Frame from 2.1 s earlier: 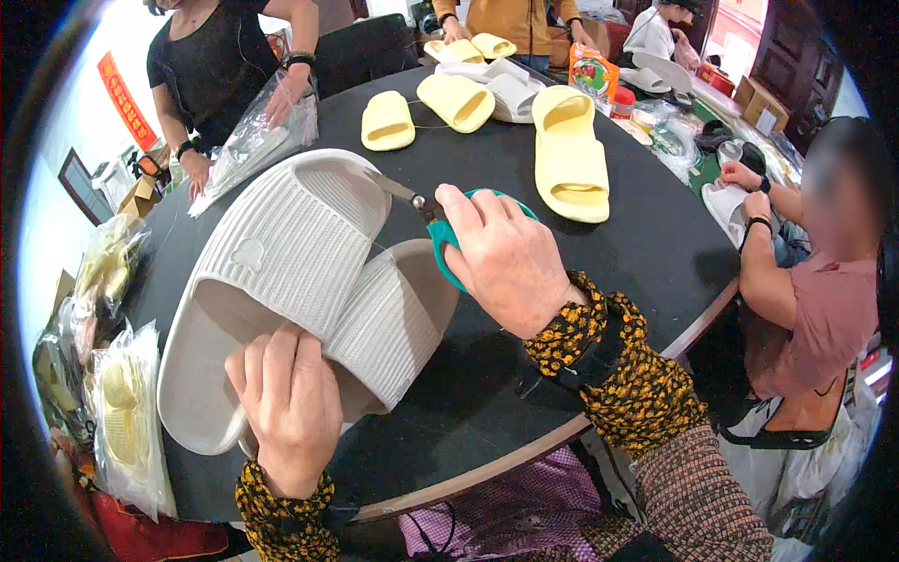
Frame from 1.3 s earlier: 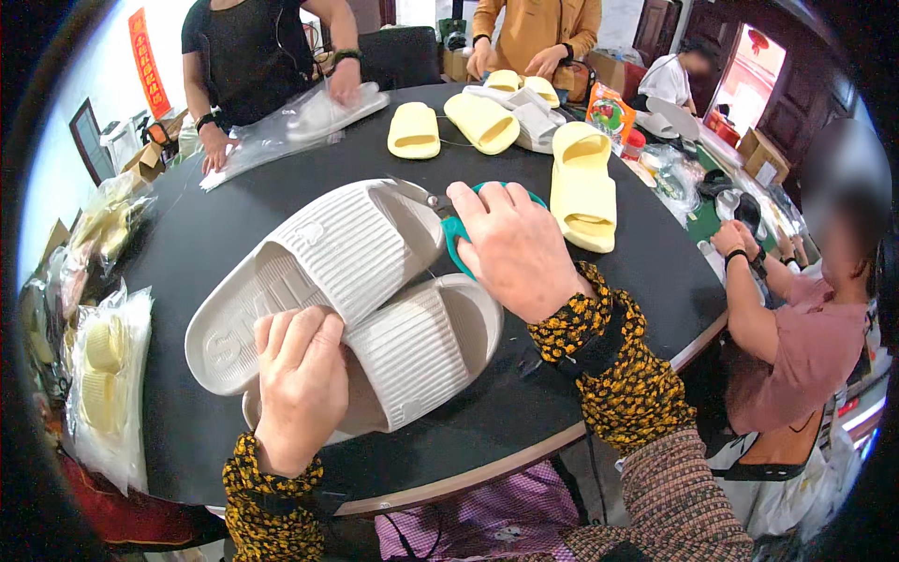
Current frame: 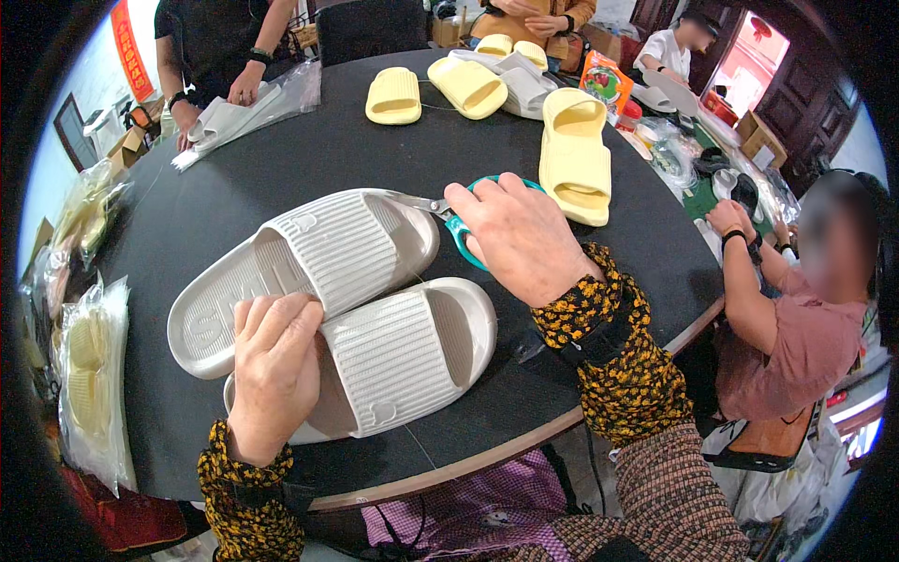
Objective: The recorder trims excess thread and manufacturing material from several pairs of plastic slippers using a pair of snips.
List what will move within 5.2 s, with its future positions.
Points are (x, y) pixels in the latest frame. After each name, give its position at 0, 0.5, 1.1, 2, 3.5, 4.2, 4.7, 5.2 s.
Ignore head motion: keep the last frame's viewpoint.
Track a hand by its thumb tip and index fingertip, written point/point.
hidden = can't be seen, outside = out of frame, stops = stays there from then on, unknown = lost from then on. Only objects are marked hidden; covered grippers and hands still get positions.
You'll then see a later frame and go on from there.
teal-handled snips: (455, 221) (450, 218) (443, 197) (423, 225) (441, 198) (441, 209) (438, 211) (437, 201)
grey ribbed slipper: (309, 267) (310, 266) (269, 256) (268, 233) (268, 237) (256, 238) (253, 239) (243, 239)
grey ribbed slipper: (379, 362) (377, 363) (351, 335) (360, 327) (355, 324) (349, 313) (347, 315) (326, 303)
left hand: (304, 332)/(318, 308) (303, 333)/(315, 308) (276, 317)/(280, 291) (279, 327)/(284, 300) (278, 321)/(281, 292) (275, 316)/(278, 287) (273, 319)/(274, 288) (250, 297)/(246, 271)
right hand: (474, 219)/(473, 209) (469, 230)/(457, 187) (459, 219)/(463, 179) (433, 246)/(424, 203) (452, 217)/(448, 173) (462, 213)/(460, 192) (456, 233)/(448, 186) (449, 220)/(446, 178)

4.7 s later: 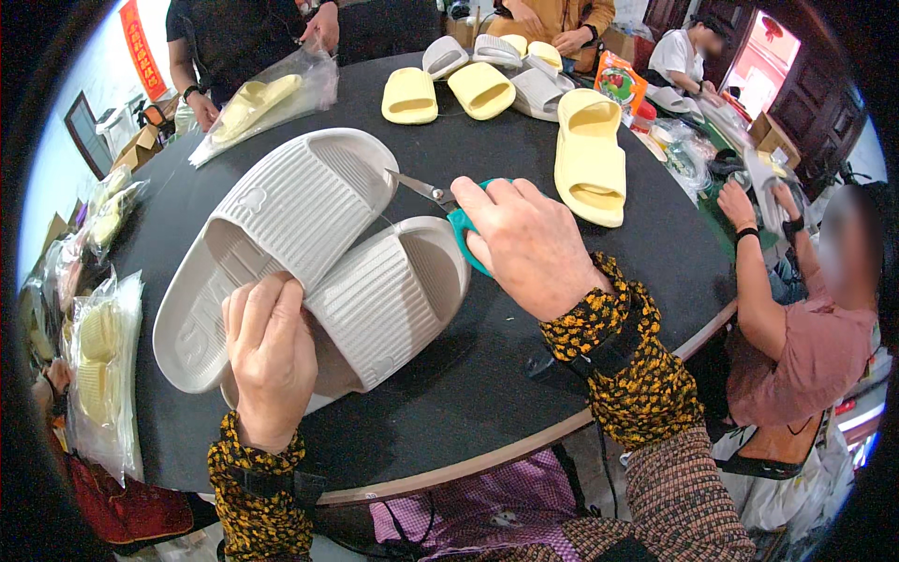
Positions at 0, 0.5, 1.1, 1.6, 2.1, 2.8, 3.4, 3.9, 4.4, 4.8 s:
teal-handled snips: (457, 211) (456, 201) (441, 238) (441, 241) (441, 242) (442, 245) (445, 246) (461, 223) (451, 224) (428, 275)
grey ribbed slipper: (274, 236) (263, 236) (288, 248) (296, 251) (296, 253) (301, 253) (307, 259) (312, 268) (375, 293) (438, 262)
grey ribbed slipper: (365, 312) (344, 300) (358, 318) (359, 320) (359, 320) (358, 325) (354, 332) (371, 335) (464, 368) (533, 320)
left hand: (291, 314)/(293, 284) (269, 292)/(265, 267) (301, 288)/(302, 270) (306, 289)/(308, 271) (304, 288)/(303, 268) (293, 282)/(294, 267) (233, 279)/(227, 270) (248, 289)/(243, 281) (330, 330)/(329, 323) (383, 365)/(389, 322)
right hand: (475, 233)/(467, 187) (468, 221)/(465, 179) (448, 251)/(445, 219) (450, 253)/(448, 223) (450, 255)/(448, 225) (449, 257)/(449, 231) (453, 259)/(452, 231) (468, 233)/(471, 206) (458, 241)/(453, 199) (445, 297)/(431, 255)

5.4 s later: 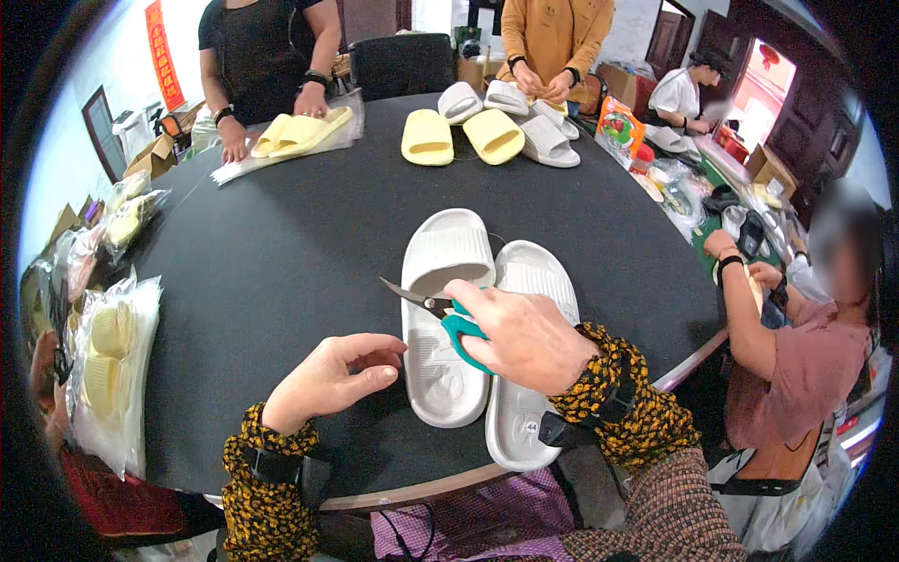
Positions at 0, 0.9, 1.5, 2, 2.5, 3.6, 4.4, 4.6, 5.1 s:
teal-handled snips: (449, 313) (487, 251) (566, 209) (591, 203) (522, 175) (473, 328) hidden hidden hidden
grey ribbed slipper: (444, 288) (464, 278) (540, 228) (561, 222) (569, 221) stops
grey ribbed slipper: (531, 344) (538, 316) (585, 271) (601, 269) (613, 260) stops
left hand: (391, 370)/(402, 349) (391, 367)/(400, 348) (386, 369)/(395, 351) (377, 372)/(388, 352) (372, 368)/(382, 350) unknown
right hand: (464, 334)/(468, 302) (495, 268)/(493, 230) (571, 220)/(578, 199) (592, 216)/(601, 198) (507, 186)/(502, 185) (439, 297)/(432, 300) (449, 300)/(440, 299) (443, 299)/(434, 299) (437, 308)/(430, 307)

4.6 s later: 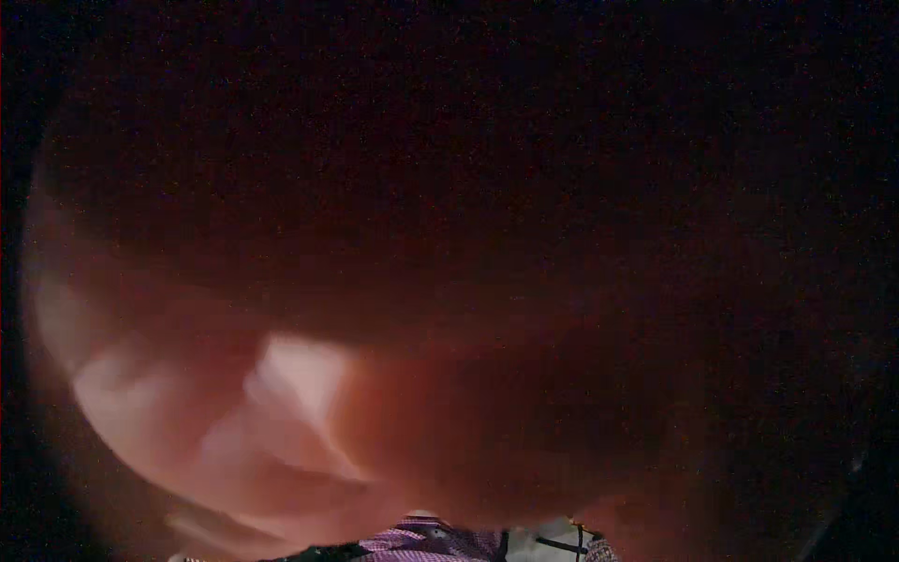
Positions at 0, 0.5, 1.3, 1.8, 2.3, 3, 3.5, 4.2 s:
left hand: (153, 176)/(250, 42) (287, 142)/(339, 87) (400, 409)/(417, 392) (401, 407)/(411, 391) (401, 405)/(412, 385) (404, 402)/(411, 391) (400, 407)/(402, 405) (197, 478)/(188, 482)
right hand: (500, 330)/(485, 318) (491, 337)/(478, 325) (488, 329)/(471, 327) (487, 330)/(467, 326) (486, 329)/(467, 323) (486, 327)/(467, 322) stops

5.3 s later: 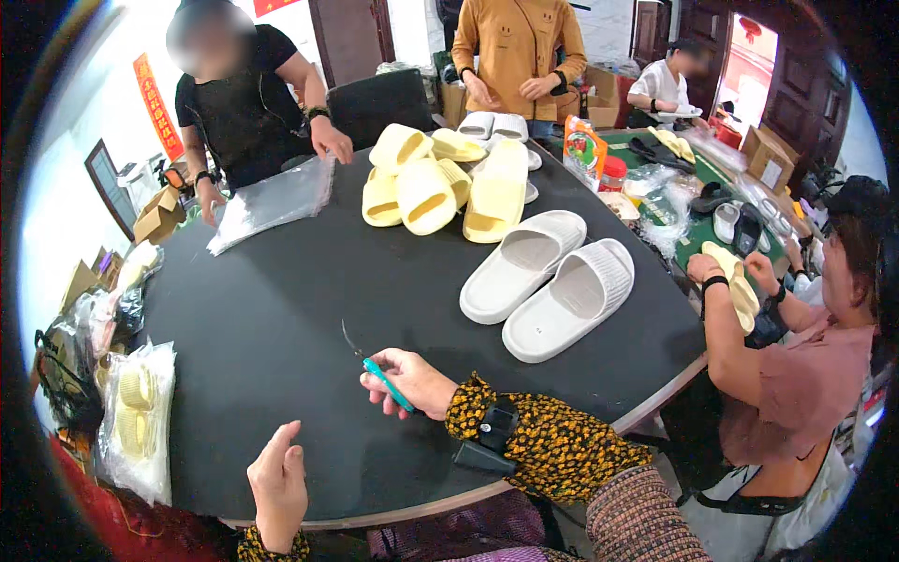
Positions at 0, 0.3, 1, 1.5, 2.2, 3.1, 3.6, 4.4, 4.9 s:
teal-handled snips: (375, 371) (375, 368) (375, 357) (378, 342) (387, 386) (466, 278) (466, 276) (449, 285) (440, 286)
yellow ribbed slipper: (424, 191) (424, 191) (424, 191) (424, 191) (424, 191) (413, 187) (410, 192) (328, 355) (341, 375)
yellow ribbed slipper: (497, 190) (497, 190) (497, 190) (497, 190) (497, 190) (497, 190) (497, 190) (399, 310) (399, 310)
left hand: (293, 448)/(292, 428) (322, 438)/(312, 398) (388, 397)/(396, 371) (458, 366)/(465, 344) (447, 271)/(454, 240) (437, 218)/(424, 210) (417, 240)/(409, 237) (310, 435)/(304, 425) (370, 320)/(364, 279)
right hand: (361, 377)/(365, 370) (361, 375)/(366, 369) (364, 364)/(368, 356) (404, 359)/(383, 350) (368, 351)/(365, 354) (454, 267)/(459, 269) (452, 270)/(456, 273) (436, 281)/(444, 275) (426, 289)/(435, 283)

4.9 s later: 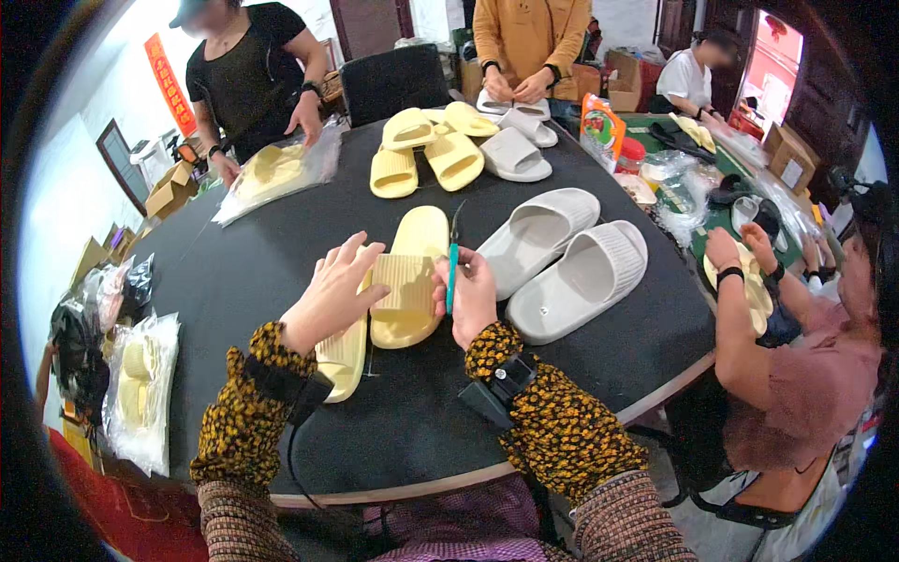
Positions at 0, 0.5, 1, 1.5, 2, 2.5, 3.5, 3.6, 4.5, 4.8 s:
teal-handled snips: (454, 256) (453, 257) (448, 261) (449, 265) (422, 291) (426, 275) (382, 349) stops
yellow ribbed slipper: (341, 351) (341, 351) (341, 351) (341, 351) (341, 351) (307, 341) (282, 305) (289, 307) (299, 316) (302, 318)
yellow ribbed slipper: (410, 278) (406, 322) (406, 330) (346, 298) (333, 331) (284, 272) (246, 291) (251, 292) (263, 292) (268, 290)
left hand: (380, 288)/(376, 245) (394, 301)/(380, 301) (373, 328)/(375, 308) (323, 320)/(316, 309) (340, 360)/(336, 343) (291, 323)/(293, 294) (280, 332)/(255, 300) (286, 334)/(260, 300) (299, 341)/(276, 306) (305, 345)/(281, 308)
right hand: (439, 258)/(449, 253) (438, 255)/(448, 250) (432, 258)/(443, 254) (430, 261)/(442, 255) (405, 297)/(415, 282) (405, 283)/(419, 268) (378, 369)/(382, 330) (378, 369)/(382, 331) (376, 364)/(385, 330) (376, 361)/(386, 323)

